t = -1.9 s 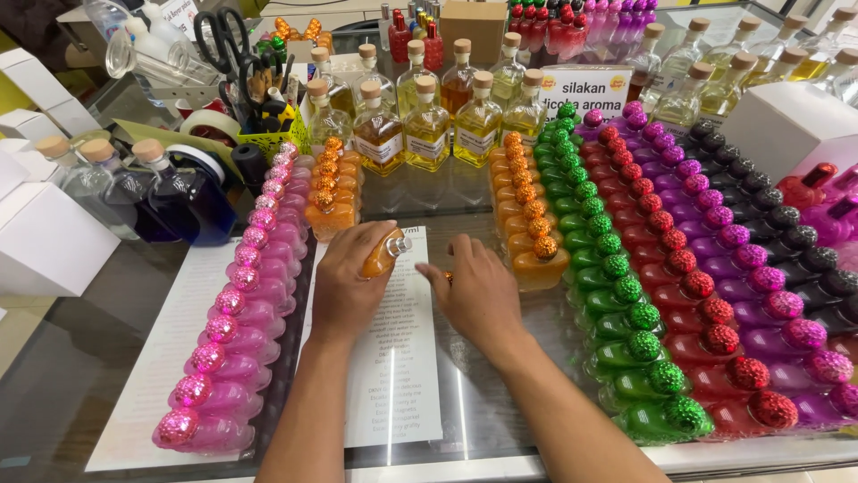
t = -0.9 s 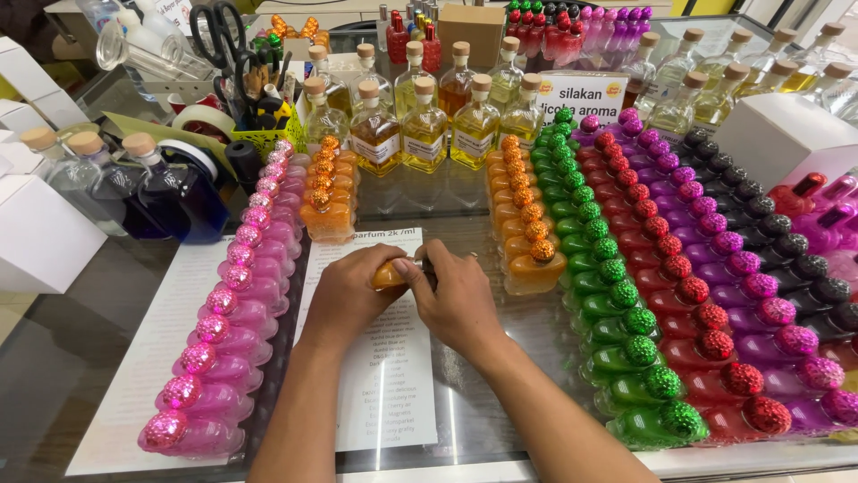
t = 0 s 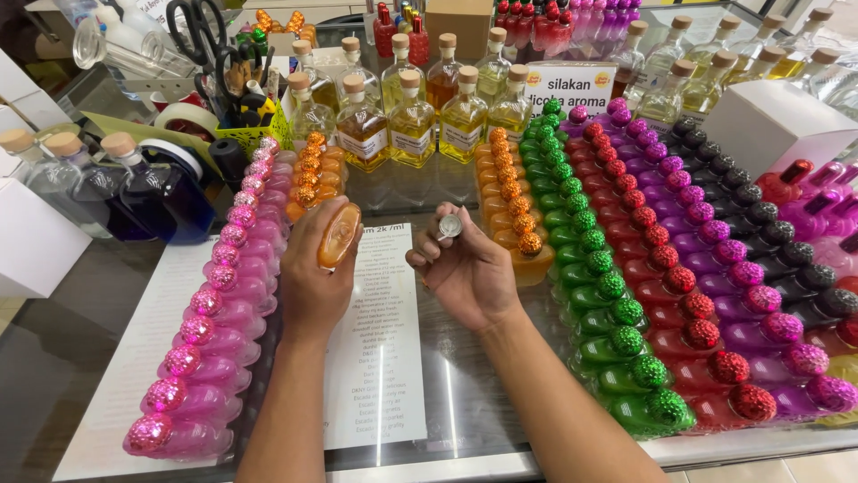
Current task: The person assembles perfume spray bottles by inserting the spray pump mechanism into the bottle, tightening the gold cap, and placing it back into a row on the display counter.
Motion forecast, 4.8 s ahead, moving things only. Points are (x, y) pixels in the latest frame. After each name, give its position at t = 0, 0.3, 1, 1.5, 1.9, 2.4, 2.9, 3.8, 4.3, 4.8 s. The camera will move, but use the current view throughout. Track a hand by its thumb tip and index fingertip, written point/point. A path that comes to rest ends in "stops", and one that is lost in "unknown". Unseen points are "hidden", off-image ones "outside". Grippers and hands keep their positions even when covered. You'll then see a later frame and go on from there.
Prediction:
orange glass perfume bottle: (338, 236) (342, 234) (364, 243) (373, 258) (381, 264) (385, 260) (375, 256) (369, 262) (369, 263) (370, 253)
silver spray pump with tube: (449, 227) (441, 215) (410, 228) (391, 248) hidden hidden hidden (388, 246) hidden hidden
faceted gold ball cap: hidden (431, 278) (431, 278) hidden hidden hidden hidden (399, 234) (394, 238) (368, 234)
left hand: (361, 229)/(344, 201) (360, 229)/(345, 200) (372, 240)/(374, 209) (382, 258)/(390, 225) (384, 267)/(400, 235) (378, 268)/(392, 236) (388, 259)/(390, 236) (402, 276)/(383, 252) (405, 277)/(385, 248) (346, 221)/(289, 179)
right hand: (464, 210)/(441, 210) (462, 208)/(440, 205) (415, 224)/(413, 212) (390, 250)/(389, 233) (390, 237)/(410, 262) (396, 248)/(405, 254) (393, 242)/(398, 241) (393, 238)/(397, 218) (381, 247)/(383, 219) (359, 261)/(368, 208)

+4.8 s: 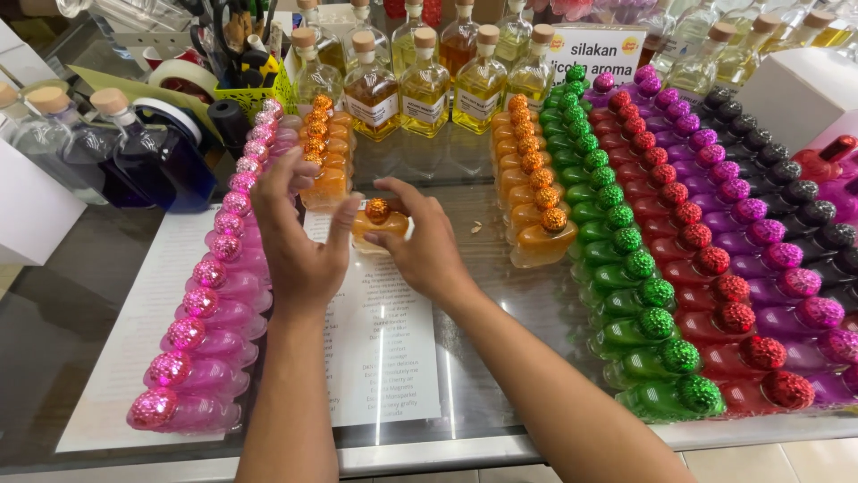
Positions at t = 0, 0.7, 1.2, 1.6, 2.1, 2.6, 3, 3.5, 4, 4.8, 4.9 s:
orange glass perfume bottle: (379, 229) (323, 205) (303, 214) stops
faceted gold ball cap: (377, 209) (309, 181) (304, 186) stops
orange glass perfume bottle: (543, 243) (543, 243) (543, 243) (520, 258) (470, 285) (389, 248) (387, 249) (391, 241) (398, 229) (393, 256) (389, 253)
faceted gold ball cap: (554, 219) (554, 219) hidden hidden hidden (418, 227) (415, 227) (423, 216) (429, 208) (437, 232) (440, 231)
left hand: (355, 195)/(295, 147) (279, 198)/(262, 160) (315, 199)/(311, 165) (362, 209)/(369, 190) (458, 312)/(427, 220) (413, 265)/(404, 219) (411, 266)/(396, 232) (410, 246)/(401, 216) (393, 222)/(408, 202) (414, 267)/(401, 230) (415, 268)/(402, 232)
right hand: (367, 238)/(377, 182) (334, 218)/(347, 198) (482, 236)/(485, 212) (526, 256)/(538, 230) (478, 265)/(487, 261) (401, 220)/(401, 213) (410, 227)/(403, 211) (415, 214)/(410, 203) (421, 198)/(414, 205) (409, 216)/(420, 252) (416, 213)/(427, 254)

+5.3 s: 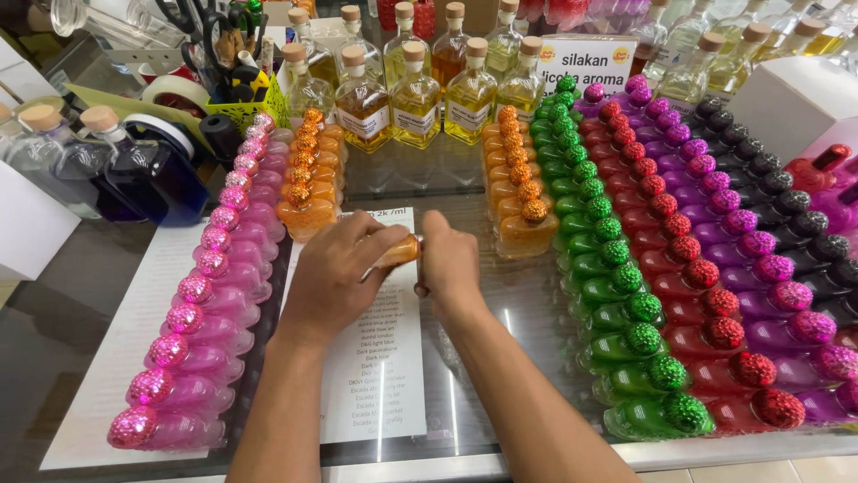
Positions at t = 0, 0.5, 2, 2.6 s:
orange glass perfume bottle: (393, 252) (341, 226) (358, 237) (363, 234)
faceted gold ball cap: (421, 247) (457, 231) (404, 214) (428, 200)
left hand: (399, 257)/(407, 233) (370, 231)/(344, 207) (372, 223)/(357, 205) (361, 207)/(358, 203)
right hand: (421, 227)/(424, 252) (444, 200)/(462, 251) (414, 204)/(393, 197) (413, 209)/(409, 185)

